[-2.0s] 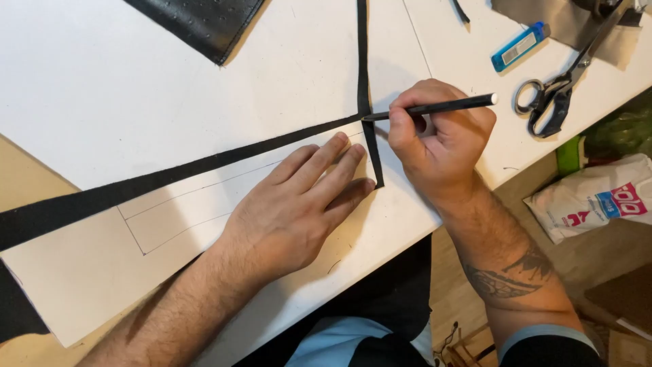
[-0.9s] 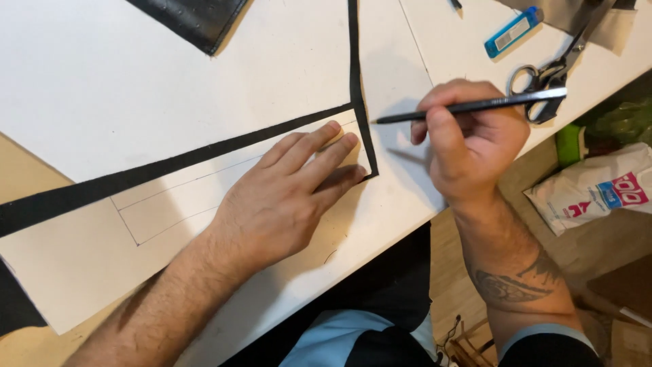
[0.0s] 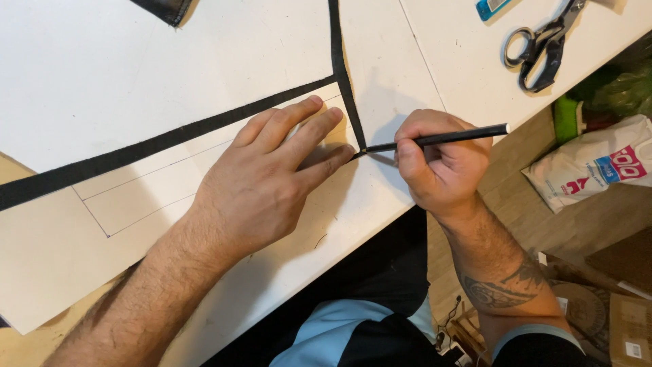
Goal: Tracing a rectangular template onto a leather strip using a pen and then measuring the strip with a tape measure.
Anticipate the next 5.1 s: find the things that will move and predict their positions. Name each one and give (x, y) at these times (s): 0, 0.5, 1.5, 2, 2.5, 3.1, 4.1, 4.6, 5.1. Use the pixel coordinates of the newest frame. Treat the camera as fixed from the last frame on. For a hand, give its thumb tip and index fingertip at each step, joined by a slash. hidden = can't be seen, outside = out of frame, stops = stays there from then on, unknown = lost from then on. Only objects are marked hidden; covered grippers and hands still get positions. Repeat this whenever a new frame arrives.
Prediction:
black pencil: (436, 140) (437, 139) (426, 147) (417, 148) (427, 165) (385, 199) (423, 165) (444, 140) (429, 138)
left hand: (311, 165)/(346, 150) (312, 165)/(346, 150) (314, 166)/(344, 149) (296, 161)/(312, 163) (291, 169)/(317, 160) (283, 179)/(286, 174) (223, 215)/(250, 186) (237, 222)/(309, 174) (236, 219)/(306, 173)
right hand: (406, 137)/(400, 143) (406, 134)/(401, 143) (390, 142)/(389, 148) (381, 144)/(382, 152) (390, 160)/(385, 158) (364, 197)/(357, 169) (403, 163)/(392, 146) (417, 142)/(402, 132) (398, 136)/(392, 136)

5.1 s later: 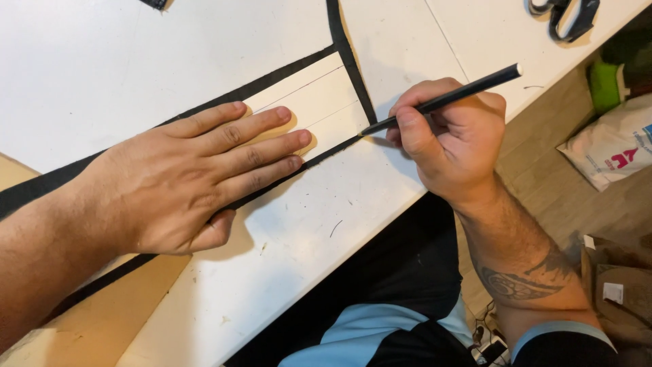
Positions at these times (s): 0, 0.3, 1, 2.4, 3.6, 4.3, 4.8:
black pencil: (440, 102) (405, 128) (378, 146) (381, 144) (287, 191) (254, 212) (220, 233)
left hand: (236, 210)/(305, 155) (241, 222)/(302, 157) (234, 207)/(282, 170) (163, 217)/(229, 192) (153, 236)/(138, 242) (146, 236)/(144, 240) (153, 238)/(151, 235)
right hand: (404, 104)/(398, 106) (367, 132)/(365, 127) (336, 154)/(334, 151) (340, 150)/(342, 146) (257, 206)/(256, 194) (217, 222)/(222, 219) (188, 240)/(188, 233)

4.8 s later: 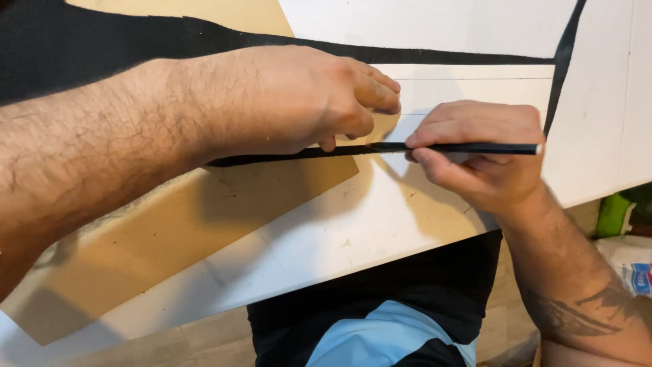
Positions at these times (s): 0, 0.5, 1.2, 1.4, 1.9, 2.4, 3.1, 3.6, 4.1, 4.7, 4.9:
black pencil: (454, 148) (444, 146) (448, 145) (435, 148) (413, 153) (390, 159) (347, 171) (388, 236) (525, 200) (408, 141) (414, 140)
left hand: (336, 136)/(338, 132) (320, 118)/(339, 140) (321, 131)/(317, 144) (318, 129)/(327, 144) (303, 123)/(327, 145) (316, 130)/(310, 146) (306, 135)/(297, 152) (291, 111)/(334, 130) (288, 105)/(330, 112) (293, 130)/(337, 110) (279, 125)/(330, 112)
right hand: (411, 143)/(411, 139) (406, 145)/(401, 142) (410, 146)/(407, 141) (399, 146)/(396, 144) (371, 152)/(370, 147) (344, 158)/(346, 151) (295, 169)/(292, 162) (354, 237)/(345, 225) (494, 220)/(494, 195) (381, 195)/(416, 124) (380, 199)/(420, 120)

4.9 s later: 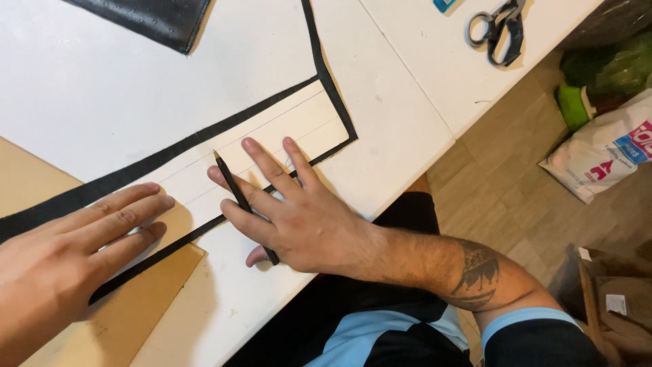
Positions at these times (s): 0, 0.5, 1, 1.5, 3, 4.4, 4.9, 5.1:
black pencil: (246, 208) (288, 176) (290, 179) (297, 169) (328, 121) (379, 89) (384, 85) (390, 91)
white rectangular paper template: (212, 178) (214, 171) (205, 179) (208, 177) (223, 172) (271, 155) (265, 150) (262, 148)
long black leather strip: (56, 207) (4, 251) outside outside outside (86, 240) (95, 235) (95, 235)
left hand: (124, 258)/(158, 228) (173, 234)/(164, 234) (238, 245)/(208, 189) (222, 196)/(220, 188) (157, 205)/(150, 213) (231, 190)/(241, 198) (284, 150)/(306, 132) (295, 158)/(321, 126)
right hand: (253, 264)/(227, 200) (266, 239)/(263, 163) (263, 236)/(268, 169) (261, 226)/(278, 158) (303, 150)/(305, 137) (354, 114)/(359, 110) (359, 103)/(355, 95) (367, 101)/(362, 101)

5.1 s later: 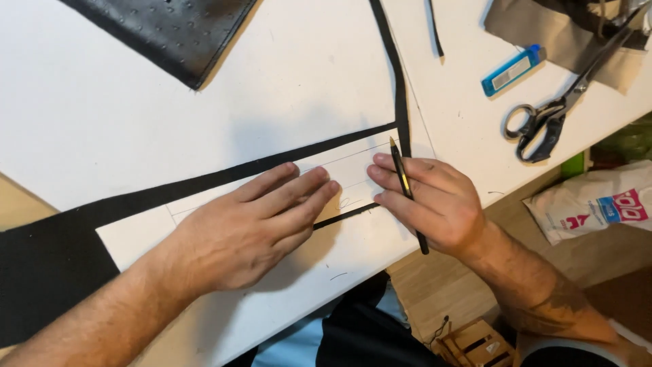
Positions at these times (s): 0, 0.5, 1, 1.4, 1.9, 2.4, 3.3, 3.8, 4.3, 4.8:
black pencil: (409, 196) (417, 191) (518, 140) (488, 117) (473, 132) (463, 134) (432, 141) (383, 157) (361, 154) (359, 151)
left hand: (293, 235)/(327, 200) (325, 268)/(362, 193) (338, 292)/(353, 188) (336, 290)/(350, 190) (334, 290)/(349, 190) (334, 294)/(349, 193) (335, 282)/(359, 193) (333, 290)/(358, 190) (308, 225)/(293, 225) (250, 239)/(270, 218)
right hand: (383, 199)/(377, 193) (378, 194)/(383, 194) (494, 131)/(460, 125) (465, 102)/(437, 110) (441, 115)/(420, 120) (430, 119)/(411, 127) (406, 133)/(398, 128) (354, 153)/(350, 147) (333, 149)/(330, 152) (329, 148)/(327, 149)

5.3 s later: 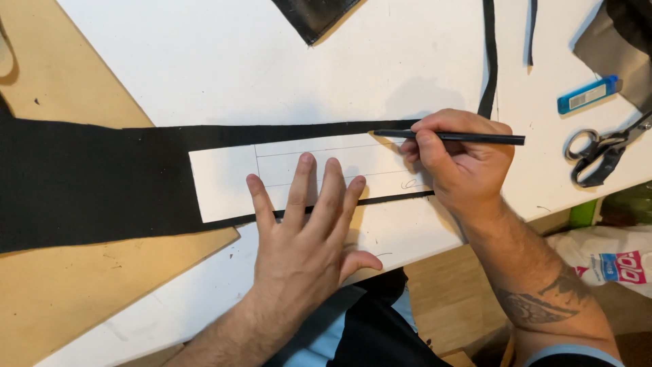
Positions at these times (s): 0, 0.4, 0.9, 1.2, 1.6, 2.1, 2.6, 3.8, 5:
black pencil: (448, 137) (419, 138) (412, 138) (411, 136) (412, 136) (409, 138) (405, 140) (273, 152) (275, 142)
left hand: (393, 267)/(360, 177) (383, 268)/(361, 173) (349, 276)/(302, 189) (305, 276)/(252, 199) (304, 280)/(251, 196) (353, 269)/(310, 180) (358, 264)/(334, 171) (361, 258)/(315, 169) (360, 260)/(316, 174)
right hand: (420, 127)/(415, 127) (385, 130)/(387, 129) (382, 125)/(382, 129) (379, 127)/(380, 128) (381, 125)/(382, 129) (380, 130)/(379, 131) (375, 132)/(373, 132) (243, 151)/(242, 149) (253, 141)/(240, 131)

